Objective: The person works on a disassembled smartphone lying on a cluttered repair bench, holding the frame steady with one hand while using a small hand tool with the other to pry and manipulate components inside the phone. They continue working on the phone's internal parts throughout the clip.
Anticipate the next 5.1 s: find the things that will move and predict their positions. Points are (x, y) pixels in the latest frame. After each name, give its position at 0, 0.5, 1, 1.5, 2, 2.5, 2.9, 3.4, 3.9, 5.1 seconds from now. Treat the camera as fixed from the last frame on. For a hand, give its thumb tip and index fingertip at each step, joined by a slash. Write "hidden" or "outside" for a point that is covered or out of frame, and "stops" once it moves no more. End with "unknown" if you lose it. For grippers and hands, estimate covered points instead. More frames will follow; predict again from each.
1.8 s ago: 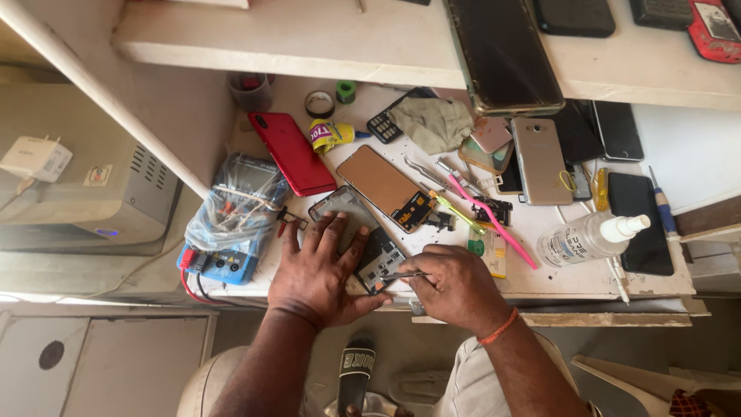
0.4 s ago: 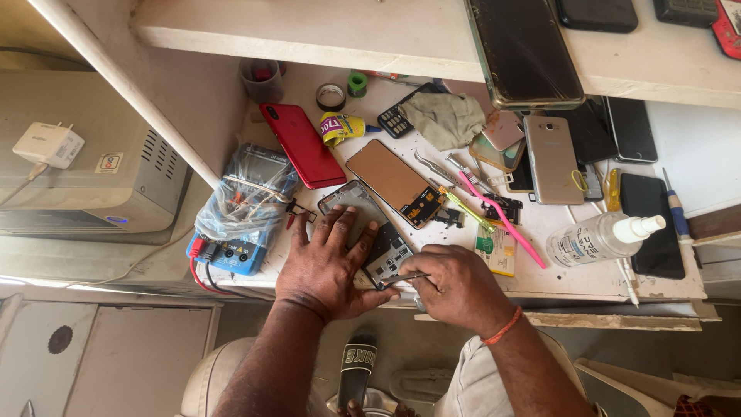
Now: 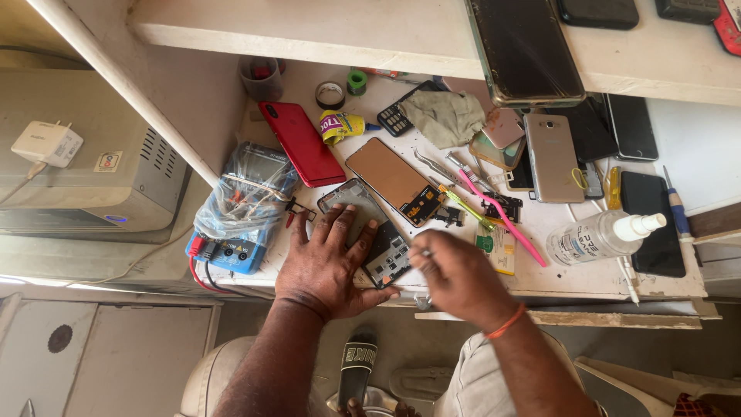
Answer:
thin metal scalpel tool: (421, 254) (405, 276) (404, 268) (449, 232) (448, 225) (398, 273) (392, 263) (379, 264) (436, 219) (387, 278)
left hand: (396, 298)/(371, 222) (395, 297)/(372, 221) (396, 297)/(373, 221) (396, 300)/(373, 223) (397, 299)/(373, 223) (400, 298)/(375, 220) (402, 296)/(378, 218) (399, 293)/(377, 215) (391, 299)/(365, 219) (374, 293)/(368, 216)
right hand: (415, 256)/(419, 252) (418, 275)/(407, 269) (419, 272)/(410, 262) (434, 231)/(438, 236) (446, 237)/(465, 245) (420, 277)/(411, 271) (413, 273)/(411, 263) (415, 278)/(411, 270) (438, 241)/(449, 234) (411, 281)/(395, 272)

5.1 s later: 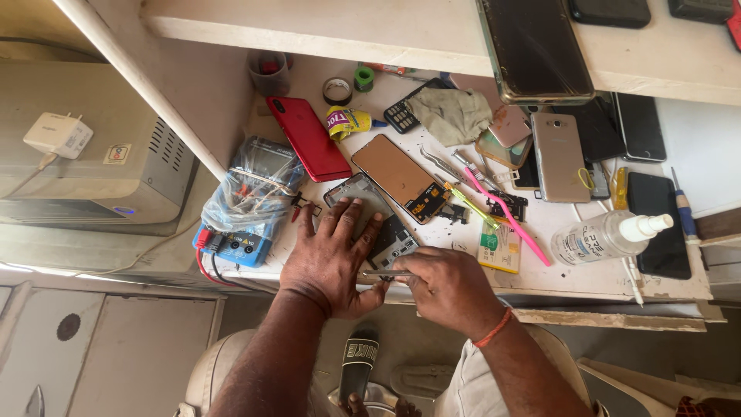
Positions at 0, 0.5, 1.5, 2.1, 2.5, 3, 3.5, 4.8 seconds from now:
thin metal scalpel tool: (390, 273) (368, 263) (483, 213) (482, 209) (475, 246) (467, 277) (469, 274) (443, 278)
left hand: (378, 287)/(372, 213) (380, 296)/(374, 219) (400, 278)/(385, 209) (400, 276)/(387, 207) (401, 269)/(385, 203) (393, 267)/(381, 207) (397, 267)/(383, 206) (381, 268)/(367, 209)
right hand: (414, 277)/(398, 268) (401, 280)/(402, 276) (463, 229)/(460, 228) (457, 225)/(457, 223) (459, 245)/(467, 237) (439, 263)/(451, 262) (441, 259)/(454, 258) (416, 257)/(425, 252)

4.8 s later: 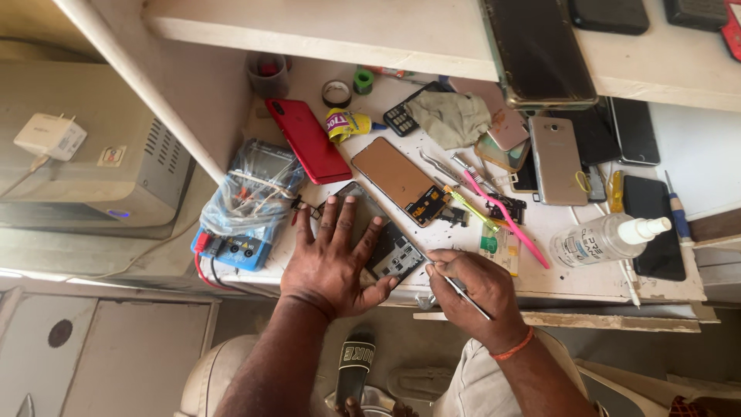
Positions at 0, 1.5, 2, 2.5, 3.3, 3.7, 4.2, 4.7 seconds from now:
thin metal scalpel tool: (461, 292) (444, 283) (457, 278) stops
left hand: (393, 281)/(377, 217) (390, 291)/(373, 224) (402, 287)/(385, 221) (402, 288)/(384, 221) (398, 286)/(381, 219) (404, 286)/(388, 219) stops
right hand: (431, 270)/(441, 265) (417, 265)/(423, 263) (430, 262)/(435, 252) (429, 262)/(438, 259) (423, 260)/(436, 258) (428, 257)/(442, 256) (428, 259)/(441, 258) (426, 253)/(433, 251)

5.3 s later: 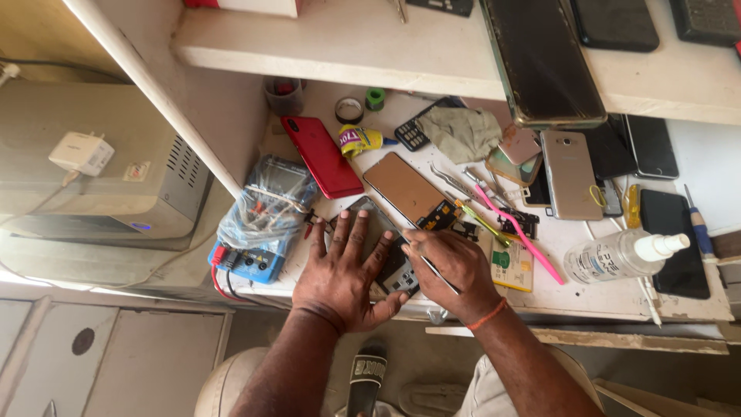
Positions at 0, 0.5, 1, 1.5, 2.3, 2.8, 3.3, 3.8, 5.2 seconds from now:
thin metal scalpel tool: (433, 268) (427, 261) (439, 258) (442, 252) (409, 217) (428, 204) (439, 191) (474, 199) (445, 139)
left hand: (403, 295)/(389, 230) (401, 293)/(385, 229) (415, 295)/(398, 230) (414, 295)/(397, 229) (411, 296)/(392, 231) (415, 298)/(395, 239) stops
right hand: (409, 247)/(413, 240) (402, 245)/(411, 244) (413, 243)/(423, 240) (429, 240)/(418, 234) (397, 227)/(405, 220) (420, 206)/(428, 209) (429, 207)/(425, 219) (458, 216)/(459, 228) (433, 161)/(437, 175)

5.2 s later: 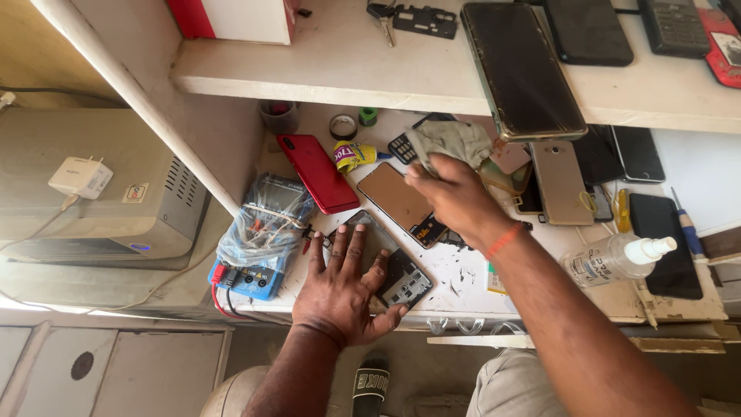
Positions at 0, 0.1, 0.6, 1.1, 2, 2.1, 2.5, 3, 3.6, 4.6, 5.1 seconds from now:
thin metal scalpel tool: (421, 154) (443, 171) (488, 224) (449, 253) (445, 228) (444, 239) (412, 241) (468, 221) (419, 269) (503, 232) (490, 271)
left hand: (402, 309)/(383, 251) (401, 309)/(382, 252) (410, 299)/(390, 243) (415, 297)/(395, 241) (410, 295)/(389, 239) (410, 294)/(390, 238) (409, 294)/(389, 239) (404, 293)/(383, 238) (407, 291)/(387, 235) stops
right hand: (410, 175)/(415, 187) (432, 188)/(436, 202) (470, 237)/(467, 229) (433, 263)/(438, 252) (452, 236)/(460, 232) (447, 240)/(456, 241) (422, 250)/(425, 244) (456, 221)/(462, 225) (434, 278)/(419, 251) (488, 224)/(467, 235) (462, 275)/(458, 262)

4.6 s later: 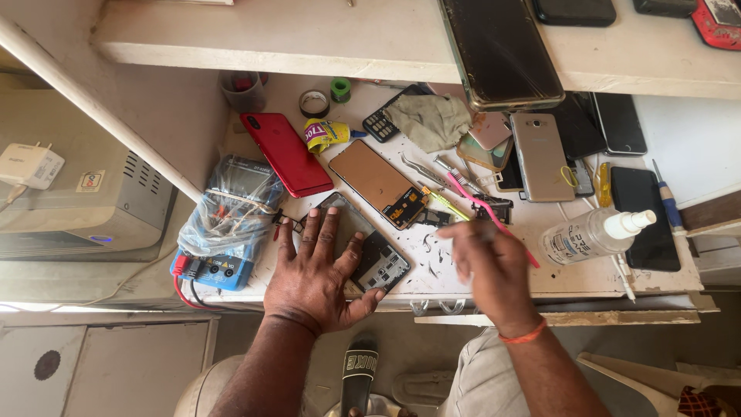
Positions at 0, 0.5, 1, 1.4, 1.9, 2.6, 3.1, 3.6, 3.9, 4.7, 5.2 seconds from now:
thin metal scalpel tool: (480, 234) (467, 277) (446, 299) (445, 303) (442, 303) (443, 305) (438, 307) (442, 301) (457, 294) (466, 277) (464, 290)
right hand: (464, 226)/(442, 238) (437, 282)/(434, 267) (417, 288)/(421, 278) (419, 287)/(421, 279) (417, 285)/(418, 278) (415, 284)/(414, 276) (413, 281)/(410, 274) (412, 275)/(410, 265) (426, 261)/(426, 247) (451, 235)/(453, 235) (435, 264)/(438, 238)

